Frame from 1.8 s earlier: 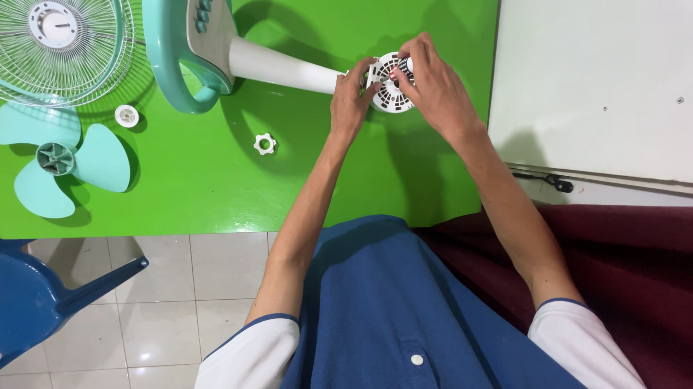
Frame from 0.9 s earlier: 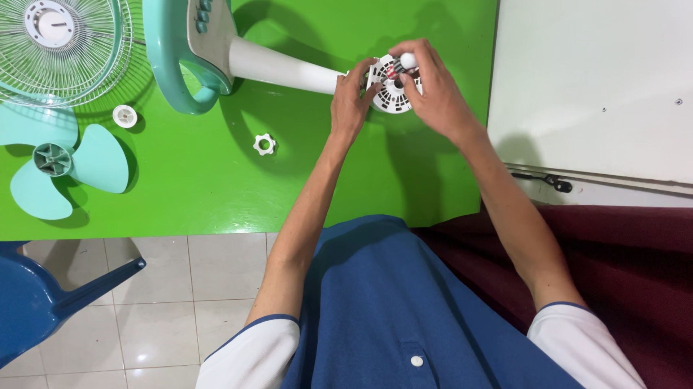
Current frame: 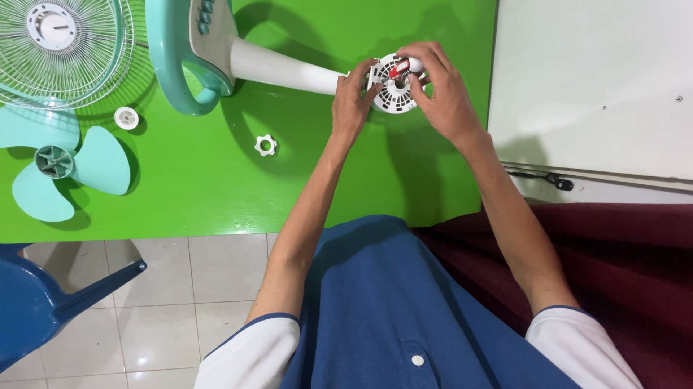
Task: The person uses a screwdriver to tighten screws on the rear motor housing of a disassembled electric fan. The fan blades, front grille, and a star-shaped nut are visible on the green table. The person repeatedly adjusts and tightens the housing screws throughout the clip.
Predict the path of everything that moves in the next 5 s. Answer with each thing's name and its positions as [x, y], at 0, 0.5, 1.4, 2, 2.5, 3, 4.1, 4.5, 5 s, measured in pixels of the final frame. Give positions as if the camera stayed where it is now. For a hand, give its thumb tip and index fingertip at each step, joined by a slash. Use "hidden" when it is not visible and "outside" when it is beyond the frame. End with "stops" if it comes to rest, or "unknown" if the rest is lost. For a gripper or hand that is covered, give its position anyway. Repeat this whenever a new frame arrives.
screwdriver with red, white and dark handle: [401, 70] [399, 71] [396, 74] [399, 74] [398, 82] [388, 80] [394, 80] [391, 77] [401, 75]
right hand: [408, 79]/[401, 53] [400, 78]/[407, 58] [389, 78]/[401, 53] [393, 81]/[413, 54] [399, 85]/[409, 61] [385, 89]/[399, 58] [394, 84]/[403, 61] [386, 81]/[401, 57] [401, 86]/[419, 63]

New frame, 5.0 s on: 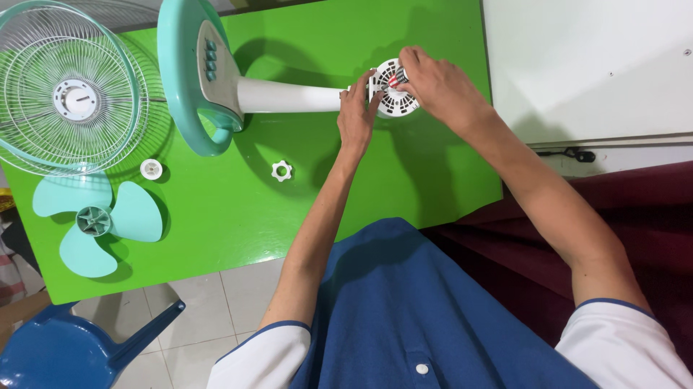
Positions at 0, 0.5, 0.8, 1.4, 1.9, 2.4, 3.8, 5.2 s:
screwdriver with red, white and dark handle: [397, 79] [391, 78] [394, 75] [402, 66] [394, 61] [396, 55] [400, 52] [402, 55]
right hand: [399, 90]/[413, 65] [395, 85]/[396, 63] [387, 85]/[399, 62] [388, 66]/[392, 59] [386, 61]/[386, 52] [405, 41]/[384, 38] [410, 41]/[394, 29] [413, 43]/[395, 28]

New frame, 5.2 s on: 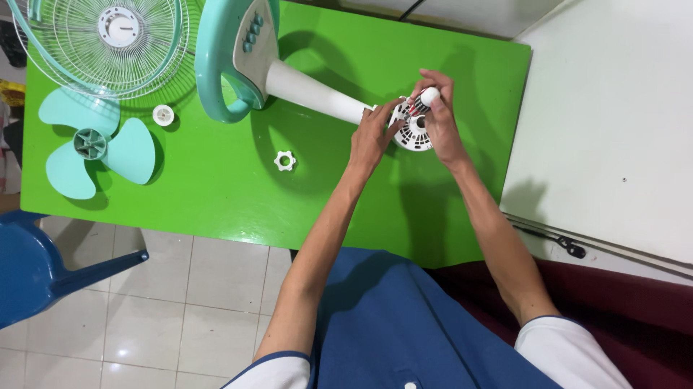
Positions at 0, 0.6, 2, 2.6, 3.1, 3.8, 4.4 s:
right hand: [434, 97]/[423, 78] [417, 100]/[422, 81] [431, 104]/[433, 88] [419, 101]/[433, 89] [421, 105]/[429, 93] [421, 106]/[427, 91] [436, 97]/[425, 84]

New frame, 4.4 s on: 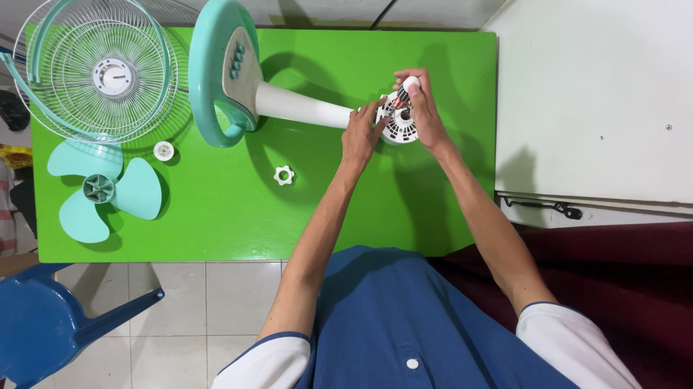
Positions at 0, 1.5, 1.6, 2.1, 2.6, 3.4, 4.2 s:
screwdriver with red, white and dark handle: [403, 96] [398, 99] [397, 97] [406, 98] [405, 97] [399, 103] [394, 111]
right hand: [410, 86]/[398, 76] [404, 90]/[394, 76] [404, 87]/[391, 77] [400, 92]/[415, 79] [411, 87]/[409, 78] [404, 95]/[393, 90] [396, 111]/[388, 97]

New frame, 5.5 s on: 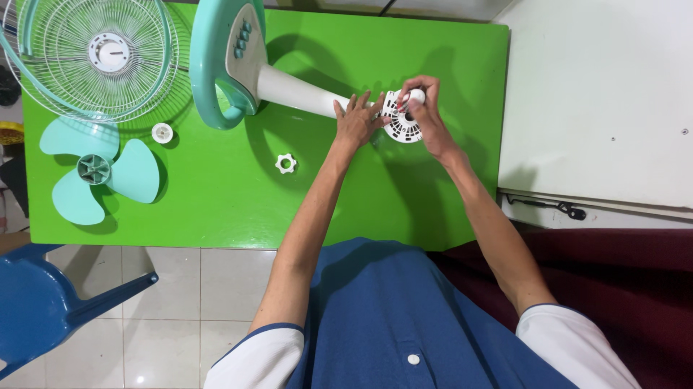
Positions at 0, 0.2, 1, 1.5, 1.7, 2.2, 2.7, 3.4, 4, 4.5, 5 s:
right hand: [408, 101]/[411, 85] [412, 96]/[402, 84] [407, 94]/[397, 84] [404, 94]/[418, 81] [417, 90]/[412, 73] [407, 93]/[422, 81] [409, 93]/[407, 79] [412, 92]/[404, 79] [432, 102]/[413, 77] [417, 111]/[420, 80] [407, 103]/[431, 81]

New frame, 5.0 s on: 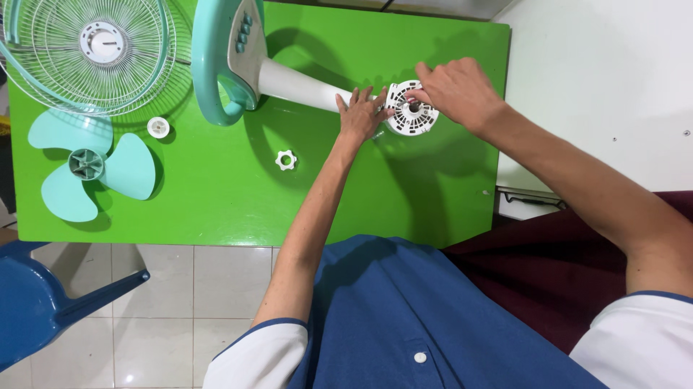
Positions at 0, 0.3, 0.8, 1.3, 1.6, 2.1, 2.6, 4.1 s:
right hand: [410, 99]/[435, 77] [431, 103]/[425, 76] [408, 98]/[426, 78] [411, 109]/[424, 82] [401, 100]/[422, 78] [412, 100]/[420, 79] [428, 91]/[414, 70] [394, 82]/[400, 74]

